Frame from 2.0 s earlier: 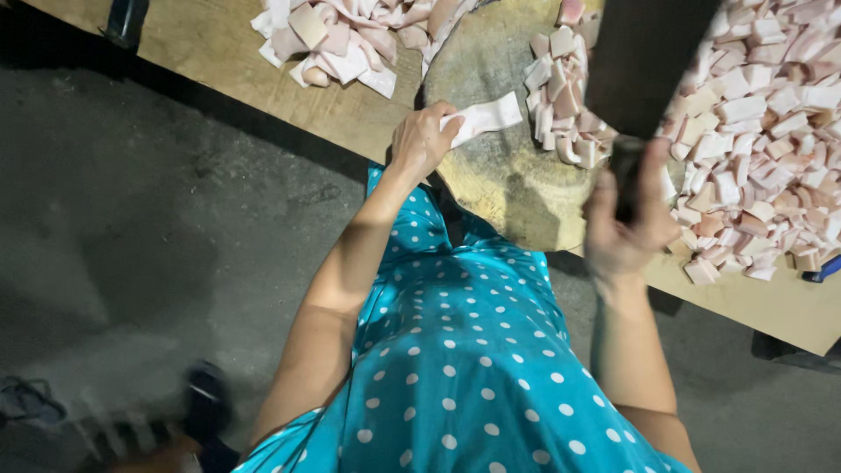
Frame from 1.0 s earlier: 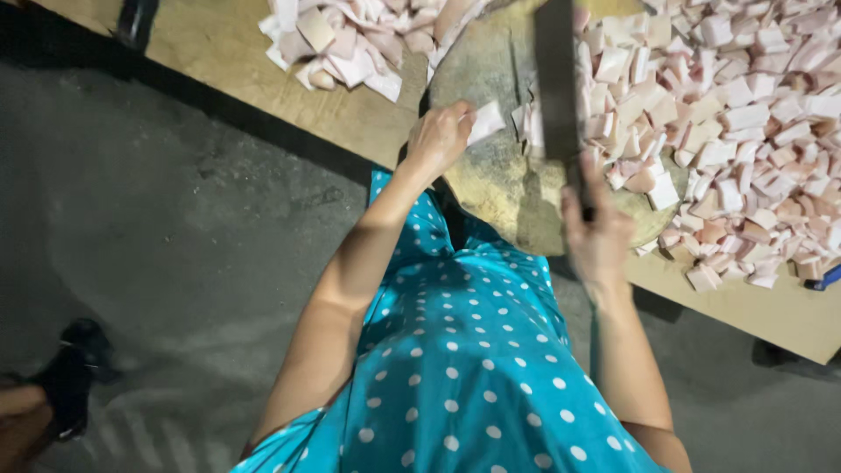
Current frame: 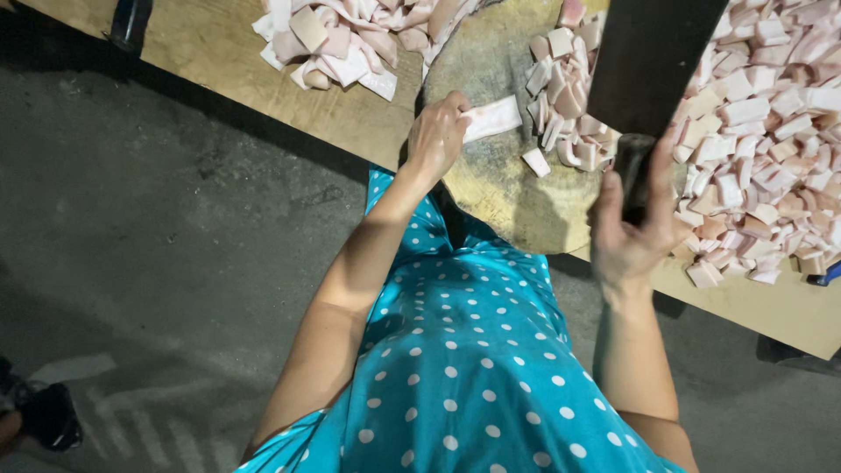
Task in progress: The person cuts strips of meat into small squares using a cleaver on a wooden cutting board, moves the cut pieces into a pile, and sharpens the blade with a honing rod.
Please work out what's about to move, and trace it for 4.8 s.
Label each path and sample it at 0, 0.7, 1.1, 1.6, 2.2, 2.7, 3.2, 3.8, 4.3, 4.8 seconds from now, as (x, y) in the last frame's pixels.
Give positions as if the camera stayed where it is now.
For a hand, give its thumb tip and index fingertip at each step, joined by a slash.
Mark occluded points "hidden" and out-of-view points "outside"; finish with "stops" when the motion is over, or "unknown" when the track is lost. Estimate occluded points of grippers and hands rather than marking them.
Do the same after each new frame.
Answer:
metal cleaver: (650, 76) (554, 80) (563, 78) (501, 92) (600, 92) (563, 109) (535, 121) (532, 123) (509, 111) (557, 117)
pale strip of pork skin: (488, 120) (487, 125) (480, 129) (472, 129) (511, 109) hidden hidden hidden hidden hidden
left hand: (467, 121)/(462, 110) (471, 118)/(467, 113) (469, 113)/(471, 112) (462, 134)/(459, 124) (513, 119)/(508, 94) (477, 126)/(494, 99) (463, 114)/(470, 84) (464, 122)/(469, 109) (370, 104)/(364, 87) (385, 73)/(374, 75)
right hand: (610, 178)/(656, 142) (548, 183)/(577, 149) (564, 184)/(591, 144) (522, 179)/(538, 137) (589, 199)/(625, 162) (566, 212)/(597, 175) (542, 215)/(570, 172) (537, 213)/(566, 176) (522, 213)/(545, 178) (562, 206)/(585, 174)

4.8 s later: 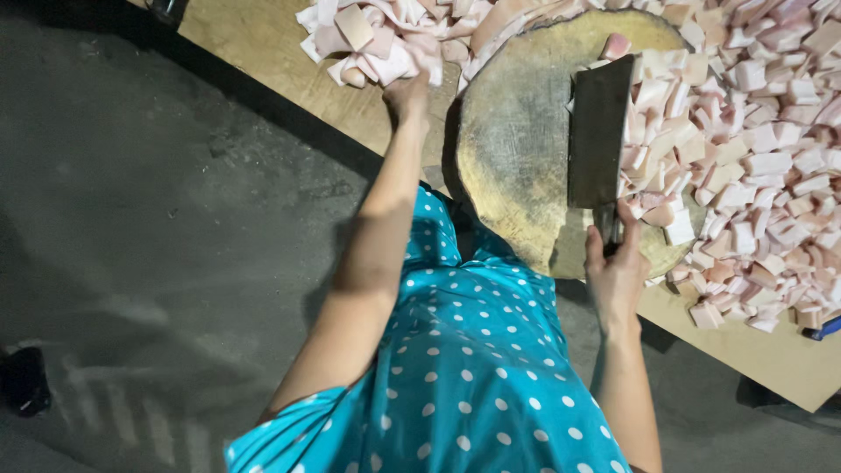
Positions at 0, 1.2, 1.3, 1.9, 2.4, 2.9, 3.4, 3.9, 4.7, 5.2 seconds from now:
metal cleaver: (599, 142) (602, 142) (601, 144) (573, 109) (665, 113) (647, 102) (583, 112) (546, 113) (580, 120) (689, 107)
long pale strip of pork skin: hidden (531, 133) (515, 151) (501, 152) (508, 145) (497, 145) (494, 148) (498, 142) (501, 141) (526, 134)
left hand: (425, 76)/(413, 77) (501, 127)/(505, 132) (488, 145)/(482, 150) (475, 153)/(468, 152) (479, 147)/(473, 145) (475, 144)/(471, 143) (481, 144)/(476, 144) (490, 142)/(479, 139) (482, 140)/(474, 130) (506, 132)/(502, 122)
right hand: (592, 229)/(620, 201) (592, 228)/(625, 200) (592, 229)/(625, 199) (571, 202)/(599, 166) (620, 204)/(668, 175) (624, 193)/(663, 157) (579, 206)/(596, 163) (560, 207)/(576, 168) (583, 211)/(603, 171) (647, 204)/(697, 173)

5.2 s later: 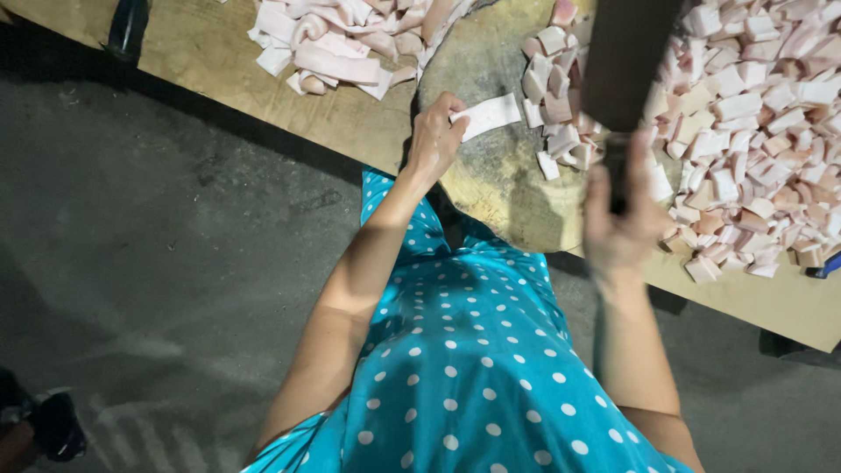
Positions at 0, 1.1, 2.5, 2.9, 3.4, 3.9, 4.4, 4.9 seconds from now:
metal cleaver: (628, 68) (576, 80) (706, 142) (792, 138) (693, 151) (782, 108) (684, 99) (679, 159)
black-handled honing rod: (129, 25) (129, 25) (129, 25) (129, 25) (129, 25) (129, 25) (129, 25) outside
heap of diced pork skin: (568, 100) (568, 100) (685, 91) (773, 96) (785, 74) (785, 74) hidden hidden
left hand: (466, 118)/(460, 108) (462, 112)/(463, 103) (607, 164)/(661, 95) (692, 63)/(769, 28) (660, 22)/outside (674, 35)/outside outside outside
right hand: (604, 174)/(646, 136) (574, 186)/(609, 146) (644, 231)/(694, 198) (725, 219)/(774, 198) (682, 261)/(711, 229) (736, 211)/(772, 180) (650, 191)/(695, 160) (643, 246)/(684, 217)

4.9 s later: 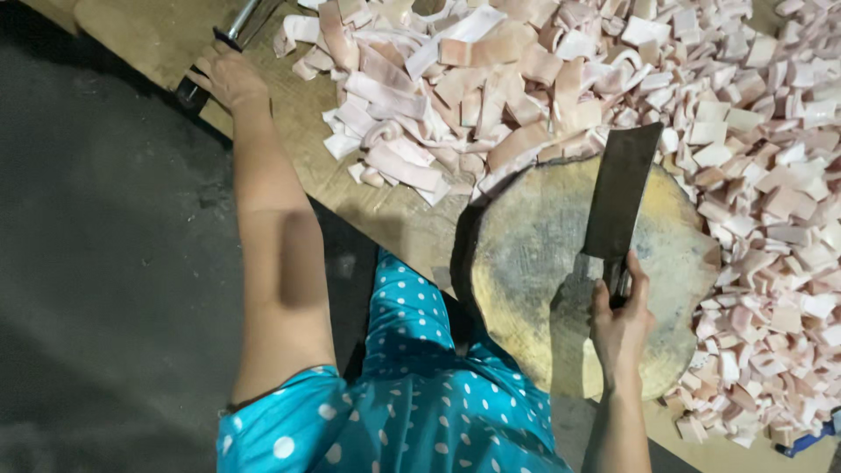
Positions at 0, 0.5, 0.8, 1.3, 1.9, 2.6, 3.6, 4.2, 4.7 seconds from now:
metal cleaver: (620, 200) (626, 185) (561, 122) (539, 150) (537, 216) outside outside outside outside
black-handled honing rod: (240, 21) (288, 75) (368, 168) (431, 234) (601, 303) (685, 395) outside outside outside
left hand: (235, 55)/(213, 36) (320, 99)/(303, 113) (411, 181)/(396, 170) (423, 229)/(415, 215) (459, 244)/(452, 226) (475, 259)/(470, 240) (467, 236)/(438, 210) (488, 241)/(457, 209) (493, 224)/(462, 194)
right hand: (601, 284)/(634, 253) (614, 265)/(651, 235) (568, 205)/(591, 183) (553, 227)/(574, 197) (595, 267)/(617, 243) (753, 202)/(784, 194) (737, 212)/(762, 192) (743, 240)/(751, 226) (750, 243)/(764, 215)

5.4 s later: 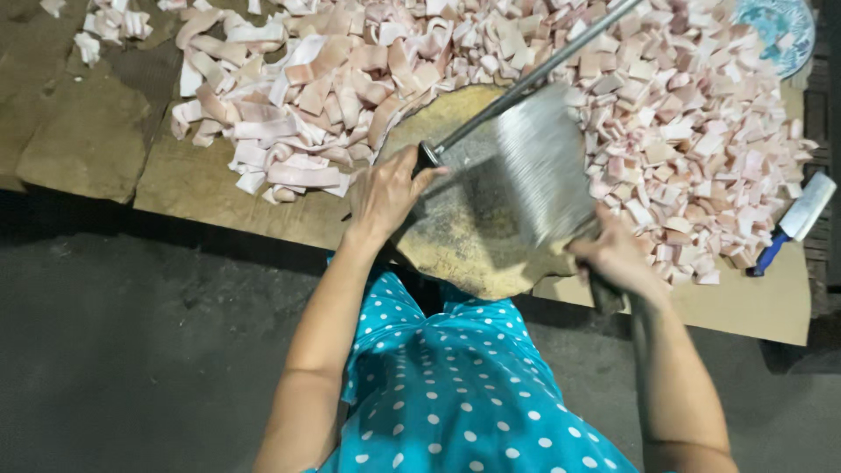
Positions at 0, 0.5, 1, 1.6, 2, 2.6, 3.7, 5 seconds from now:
metal cleaver: (548, 173) (563, 166) (570, 160) (679, 102) (551, 154) (482, 171) (465, 161) (450, 163)
black-handled honing rod: (513, 95) (519, 99) (531, 106) (488, 149) (488, 146) (362, 128) (200, 136) (200, 136)
short pink strip of pork skin: (302, 175) (302, 175) (302, 175) (302, 175) (302, 175) (302, 175) (296, 175) (425, 188)
left hand: (444, 180)/(416, 163) (448, 182)/(418, 162) (447, 191)/(417, 174) (428, 207)/(404, 198) (427, 219)/(401, 214) (358, 196)/(346, 199) (285, 182)/(281, 165) (411, 197)/(406, 194)
right hand: (584, 243)/(587, 209) (592, 242)/(594, 212) (593, 232)/(599, 203) (628, 201)/(654, 172) (570, 223)/(585, 202) (509, 232)/(521, 206) (480, 233)/(497, 200) (471, 224)/(485, 205)

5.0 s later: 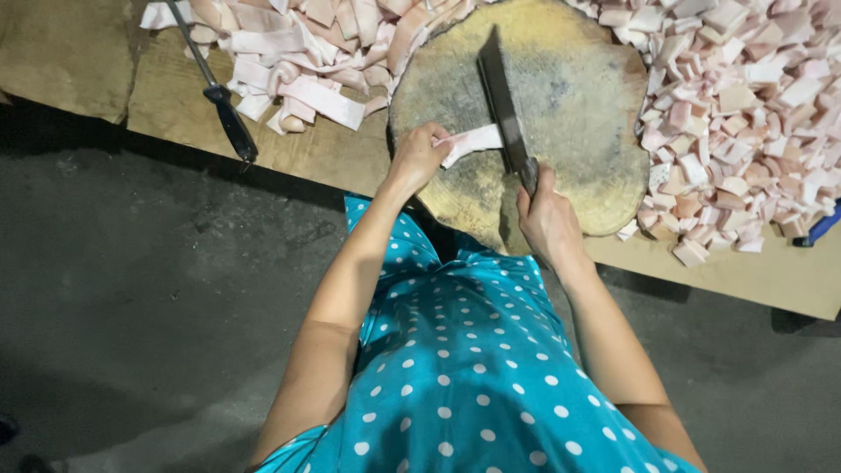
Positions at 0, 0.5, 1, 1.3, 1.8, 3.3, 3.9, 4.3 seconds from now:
metal cleaver: (503, 108) (495, 66) (570, 69) (505, 112) (492, 106) (483, 128) (550, 114) (550, 116)
short pink strip of pork skin: (470, 141) (475, 130) (482, 119) (474, 129) (470, 125) hidden hidden hidden
long curling strip of pork skin: (322, 101) (322, 101) (322, 101) (322, 101) (322, 101) (320, 89) (510, 58) (452, 143)
left hand: (449, 143)/(443, 139) (455, 137)/(460, 130) (457, 124)/(456, 119) (456, 121)/(454, 115) (459, 126)/(454, 118) (342, 85)/(331, 88) (450, 115)/(457, 95) (414, 145)/(409, 137)
right hand: (520, 188)/(540, 165) (511, 140)/(530, 120) (565, 173)/(596, 132) (531, 187)/(540, 145) (517, 196)/(522, 152) (514, 206)/(517, 168) (560, 197)/(579, 156) (561, 206)/(578, 157)

